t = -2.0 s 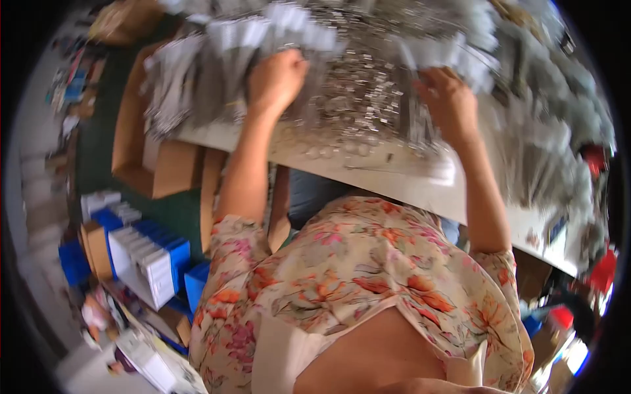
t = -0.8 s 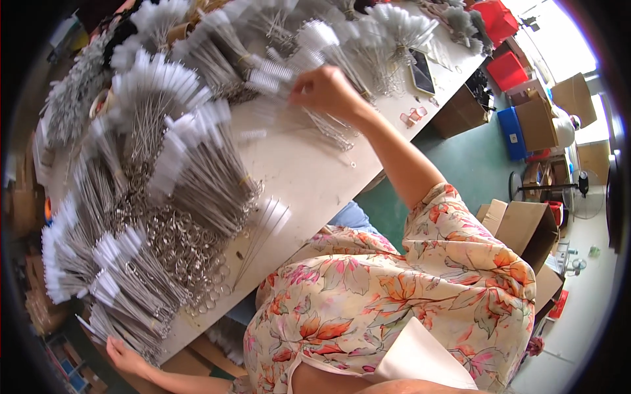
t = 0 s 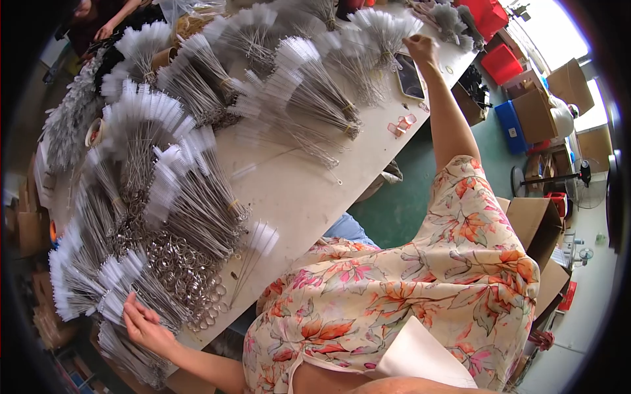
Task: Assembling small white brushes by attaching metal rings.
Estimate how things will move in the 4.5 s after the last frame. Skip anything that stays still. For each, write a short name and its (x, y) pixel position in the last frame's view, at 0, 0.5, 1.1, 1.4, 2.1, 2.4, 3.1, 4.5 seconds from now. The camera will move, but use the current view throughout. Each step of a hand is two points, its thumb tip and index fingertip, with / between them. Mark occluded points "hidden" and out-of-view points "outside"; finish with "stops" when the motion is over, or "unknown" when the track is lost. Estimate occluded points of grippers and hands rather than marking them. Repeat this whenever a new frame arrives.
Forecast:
bunch of white wire brushes: (252, 256) (252, 256) (252, 256) (253, 253) (256, 246) hidden hidden (186, 297)
bunch of white wire brushes: (404, 32) (174, 169) (186, 240) (202, 284) (312, 207) (245, 268) (169, 305) (177, 315)
few thin white brushes: (128, 288) (152, 197) hidden hidden hidden hidden hidden hidden
metal split ring: (224, 308) hidden hidden hidden (220, 302) (201, 317) (164, 316) (154, 328)
left hand: (126, 304)/(130, 291) (194, 220)/(184, 202) (201, 278)/(161, 271) (224, 316)/(175, 274) (225, 301)/(221, 305) (203, 309)/(197, 303) (171, 311)/(145, 297) (152, 319)/(151, 306)
right hand: (402, 40)/(408, 41) (175, 221)/(171, 220) (187, 234)/(191, 248) (204, 286)/(203, 286) (288, 229)/(283, 227) (229, 298)/(225, 296) (168, 305)/(169, 300) (162, 311)/(163, 306)

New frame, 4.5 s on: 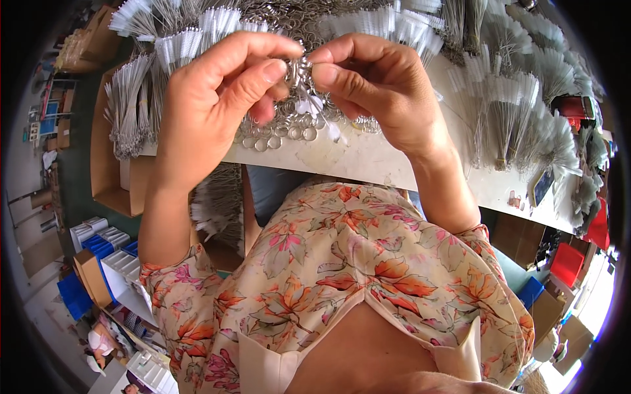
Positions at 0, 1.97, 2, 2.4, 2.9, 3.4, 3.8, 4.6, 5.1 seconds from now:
bunch of white wire brushes: hidden hidden hidden hidden outside outside outside (514, 52) (554, 35)
few thin white brushes: hidden hidden hidden hidden outside outside outside (258, 60) (276, 48)
left hand: (284, 67)/(292, 61) (204, 1)/outside outside outside outside outside (268, 4)/(273, 4) (246, 82)/(262, 85) (276, 62)/(290, 69)
right hand: (316, 75)/(313, 74) (398, 61)/(393, 53) (409, 53)/(402, 45) outside outside outside outside/(456, 1) (514, 53)/(520, 61) (555, 33)/(551, 32)

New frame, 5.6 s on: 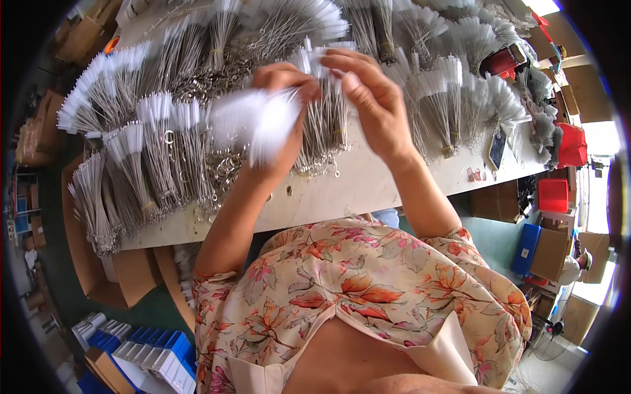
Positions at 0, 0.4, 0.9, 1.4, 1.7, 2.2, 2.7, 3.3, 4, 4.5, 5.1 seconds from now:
bunch of white wire brushes: (271, 113) (381, 141) (342, 207) (405, 171) (316, 144) (307, 138) (264, 154) (324, 146) (235, 185) (315, 186) (318, 185)
metal split ring: hidden hidden hidden hidden (249, 119) (248, 119) (252, 149) (232, 190) (218, 173) (256, 213) (258, 215)
left hand: (313, 87)/(309, 85) (330, 174)/(331, 156) (317, 207)/(315, 194) (268, 131)/(260, 128) (249, 119)/(244, 117) (248, 121)/(237, 120) (251, 144)/(255, 139) (232, 198)/(233, 171) (209, 183)/(210, 152) (194, 145)/(185, 151) (105, 152)/(109, 151)
right hand: (345, 80)/(327, 62) (368, 116)/(361, 130) (325, 197)/(329, 202) (354, 177)/(353, 175) (308, 144)/(302, 143) (296, 139)/(291, 138) (260, 152)/(255, 157) (262, 191)/(248, 187) (232, 179)/(230, 175) (274, 196)/(269, 192) (305, 88)/(308, 89)

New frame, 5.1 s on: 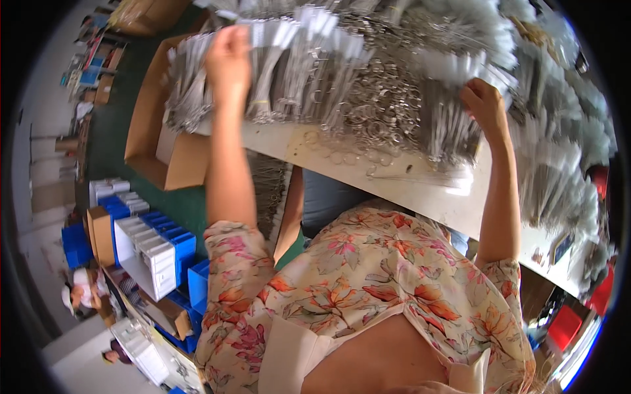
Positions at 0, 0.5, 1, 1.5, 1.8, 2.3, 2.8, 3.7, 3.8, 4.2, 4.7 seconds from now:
metal split ring: (373, 172) (373, 172) (373, 172) (373, 172) (373, 172) (373, 172) (373, 172) (373, 172) (371, 171) (367, 165) (383, 157)
bunch of white wire brushes: (475, 87) (516, 141) (503, 153) (565, 157) (592, 166) (598, 203) (517, 92) (447, 166) (452, 174) (518, 239) (441, 183)
few thin white brushes: (229, 28) (203, 63) (199, 65) (149, 44) (189, 20) (299, 28) (485, 69) hidden hidden hidden hidden
left hand: (242, 28)/(243, 32) (208, 68)/(205, 77) (207, 69)/(201, 75) (169, 53)/(171, 49) (194, 39)/(199, 33) (286, 34)/(306, 34) (506, 132)/(506, 118) (447, 181)/(466, 144) (447, 186)/(444, 170) (362, 165)/(356, 160) (376, 150)/(390, 143)
right hand: (462, 88)/(462, 91) (516, 157)/(517, 150) (510, 171)/(510, 170) (561, 163)/(556, 162) (588, 175)/(587, 175) (594, 208)/(590, 203) (530, 131)/(512, 106) (452, 167)/(442, 172) (451, 173)/(440, 183) (490, 216)/(488, 215) (401, 179)/(399, 175)

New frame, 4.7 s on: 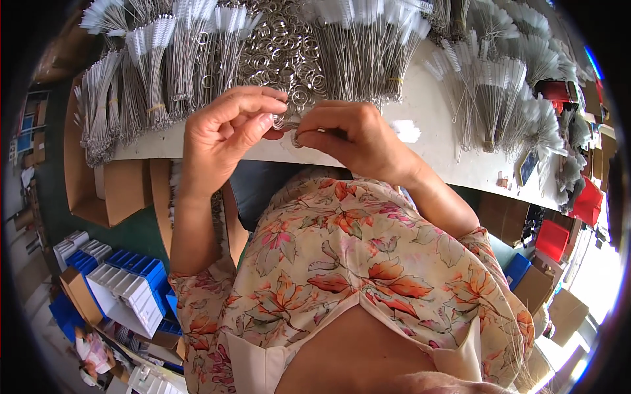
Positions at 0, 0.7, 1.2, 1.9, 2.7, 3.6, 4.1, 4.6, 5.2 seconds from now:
bunch of white wire brushes: (356, 120) (330, 105) (304, 96) (313, 99) (195, 156) hidden hidden hidden hidden
metal split ring: (277, 121) (322, 68) (317, 53) (300, 36) (181, 162) hidden hidden hidden hidden
bunch of white wire brushes: (360, 130) (336, 63) (328, 84) (324, 94) (183, 172) hidden hidden hidden hidden
left hand: (267, 116)/(280, 103) (295, 74)/outside (312, 38)/(322, 18) (298, 26)/(310, 27) (171, 157)/(178, 160) (207, 185)/(218, 176) outside outside outside
right hand: (309, 140)/(307, 136) (349, 53)/(333, 51) (339, 62)/(336, 53) (344, 56)/(332, 54) (303, 108)/(295, 100) (304, 115)/(297, 106) (412, 13)/(400, 4) outside outside

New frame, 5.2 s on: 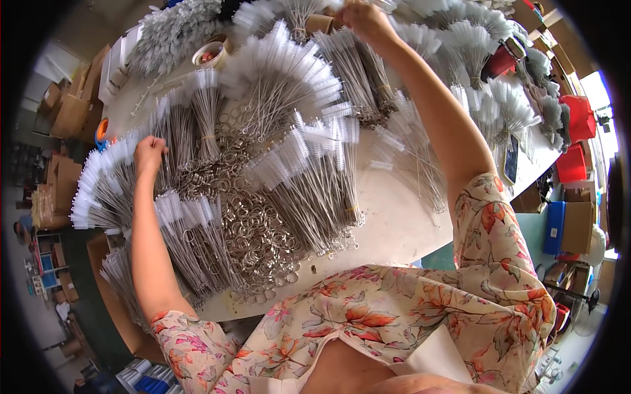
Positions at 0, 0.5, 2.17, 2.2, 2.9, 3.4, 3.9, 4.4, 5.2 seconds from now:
bunch of white wire brushes: (340, 12) (348, 33) (347, 261) (345, 261) (354, 284) (425, 222) (297, 244) (324, 268) (257, 293)
few thin white brushes: (153, 128) (115, 103) (342, 274) (343, 274) hidden hidden hidden hidden hidden
metal split ring: hidden hidden hidden hidden hidden hidden (269, 240) (269, 282) (250, 286)
left hand: (162, 141)/(162, 145) (132, 125)/(133, 127) (342, 235)/(343, 232) (345, 238)/(348, 231) (341, 285)/(336, 281) (267, 178)/(257, 178) (261, 246)/(271, 239) (265, 286)/(253, 271) (248, 291)/(238, 280)
right hand: (341, 16)/(342, 20) (349, 51)/(352, 47) (349, 183)/(334, 190) (352, 182)/(339, 188) (345, 275)/(348, 281) (380, 238)/(380, 236) (300, 247)/(296, 243) (284, 292)/(281, 292) (251, 289)/(268, 292)

